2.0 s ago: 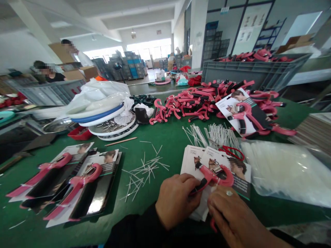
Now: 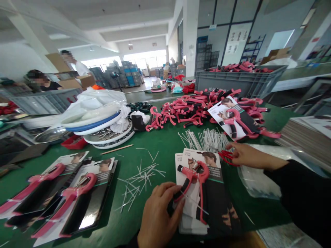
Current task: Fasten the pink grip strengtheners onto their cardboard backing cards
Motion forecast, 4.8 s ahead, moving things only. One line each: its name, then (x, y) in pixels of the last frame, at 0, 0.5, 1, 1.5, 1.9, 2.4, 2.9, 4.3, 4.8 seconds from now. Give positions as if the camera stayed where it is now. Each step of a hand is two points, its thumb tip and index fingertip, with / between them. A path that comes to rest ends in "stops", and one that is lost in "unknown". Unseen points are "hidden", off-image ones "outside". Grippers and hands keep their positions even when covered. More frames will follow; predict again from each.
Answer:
pink grip strengthener tied to a backing card: (198, 180) (197, 181) (198, 179) (197, 179) (199, 179) (198, 180) (196, 182) (196, 182) (123, 188)
red-handled scissors: (226, 156) (242, 193) (216, 172) (216, 172) (217, 171) (212, 179) (224, 205) (228, 172) (230, 170)
left hand: (181, 199)/(182, 188) (189, 199)/(191, 193) (200, 197)/(200, 188) (198, 195)/(199, 195) (198, 195)/(200, 196) (198, 195)/(199, 196) (159, 184)/(159, 179) (178, 195)/(179, 186) unknown
right hand: (232, 159)/(225, 153) (234, 192)/(232, 191) (222, 181)/(218, 189) (221, 182)/(213, 185) (217, 183)/(210, 183) (220, 179)/(217, 186) (232, 217)/(221, 198) (220, 186)/(213, 181) (223, 170)/(217, 168)

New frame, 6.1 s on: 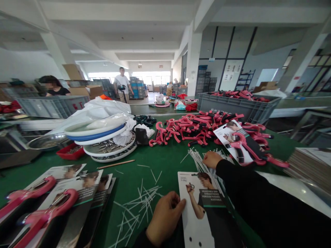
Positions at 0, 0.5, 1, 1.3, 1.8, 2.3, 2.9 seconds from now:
printed cardboard backing card: (204, 210) (208, 215) (209, 223) (212, 227) (215, 240) (215, 238) (221, 242)
white zip tie: hidden (214, 145) (233, 203) (252, 210) outside outside outside
left hand: (183, 199)/(180, 205) (193, 209)/(182, 206) (196, 205)/(182, 207) (196, 206)/(190, 210) (202, 219)/(200, 215) (201, 219)/(199, 208) outside/(233, 243)
right hand: (201, 160)/(202, 157) (213, 153)/(212, 153) (230, 212)/(229, 218) (251, 210)/(245, 208) outside/(246, 247) outside outside

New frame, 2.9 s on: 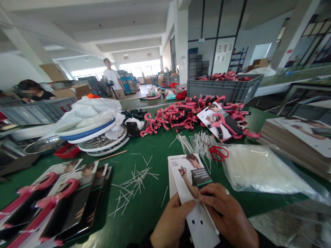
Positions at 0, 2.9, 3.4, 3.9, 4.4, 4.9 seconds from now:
printed cardboard backing card: (195, 196) hidden hidden (192, 197) (187, 198) (185, 198)
white zip tie: (201, 198) (174, 205) (174, 203) hidden hidden (194, 177)
right hand: (206, 201)/(198, 199) (189, 219)/(180, 214) (185, 216)/(181, 209) unknown

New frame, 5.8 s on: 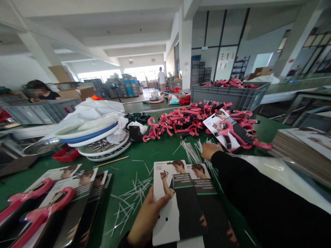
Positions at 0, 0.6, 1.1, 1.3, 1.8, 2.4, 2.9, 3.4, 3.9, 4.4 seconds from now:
printed cardboard backing card: (176, 201) (180, 203) (181, 205) (178, 206) (178, 206) (180, 207) (184, 208) (194, 208) (194, 211) (187, 208)
white zip tie: hidden hidden hidden hidden hidden (180, 188) (187, 196) (193, 194) (191, 193) (187, 192)
white zip tie: hidden (218, 169) (204, 192) (188, 221) (176, 228) (199, 196) (209, 220) (225, 210) (225, 220) (196, 224)
left hand: (170, 194)/(162, 180) (170, 203)/(166, 184) (167, 212)/(154, 190) (172, 200)/(173, 198) (174, 208)/(172, 217) (172, 225)/(164, 229) (182, 225)/(176, 230) (204, 230)/(205, 225) (199, 224)/(202, 230) (184, 224)/(182, 229)
right hand: (200, 152)/(201, 149) (213, 155)/(214, 159) (200, 191)/(198, 186) (188, 229)/(188, 222) outside (191, 210)/(190, 213) (203, 221)/(199, 222) (211, 223)/(211, 229) (213, 226)/(210, 223) (206, 239)/(196, 226)

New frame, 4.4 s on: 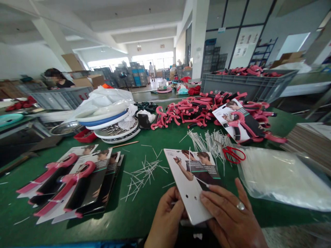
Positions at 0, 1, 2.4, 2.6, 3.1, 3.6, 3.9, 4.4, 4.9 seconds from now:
printed cardboard backing card: (191, 185) (199, 176) (174, 180) (175, 177) (190, 173) (188, 172) (188, 168) (185, 167) (189, 183)
white zip tie: (199, 198) (213, 190) (165, 196) (176, 191) (195, 186) (187, 189) (189, 192) (193, 198) (198, 204)
pink and black grip strengthener: hidden hidden hidden hidden hidden hidden hidden (177, 113) (190, 150)
left hand: (188, 196)/(186, 201) (211, 188)/(212, 197) (166, 193)/(162, 200) (164, 189)/(163, 193) (183, 183)/(171, 170) (172, 180)/(170, 170) (174, 185)/(170, 168) (176, 188)/(171, 165) (178, 191)/(168, 166)
right hand: (207, 209)/(199, 199) (225, 203)/(216, 190) (188, 209)/(178, 195) (195, 204)/(189, 185) (213, 193)/(208, 176) (202, 173)/(199, 161) (178, 125)/(178, 122) (172, 117)/(174, 113) (204, 143)/(201, 147)

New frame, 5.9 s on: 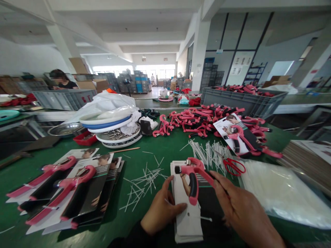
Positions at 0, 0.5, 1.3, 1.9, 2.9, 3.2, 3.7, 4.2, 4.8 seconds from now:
pink and black grip strengthener: (195, 174) (194, 194) stops
left hand: (185, 205)/(173, 177) (185, 205)/(175, 179) (192, 192)/(192, 176) (196, 194)/(191, 176) (193, 175)/(196, 174) (194, 180)/(198, 181) (194, 182)/(199, 181) (193, 183)/(197, 179) (193, 187)/(196, 191)
right hand: (219, 185)/(210, 171) (214, 216)/(205, 196) (196, 208)/(197, 211) (197, 219)/(199, 219) (199, 185)/(197, 188) (196, 187)/(195, 192) (196, 185)/(194, 191) (195, 184)/(195, 193) (197, 191)/(193, 192)

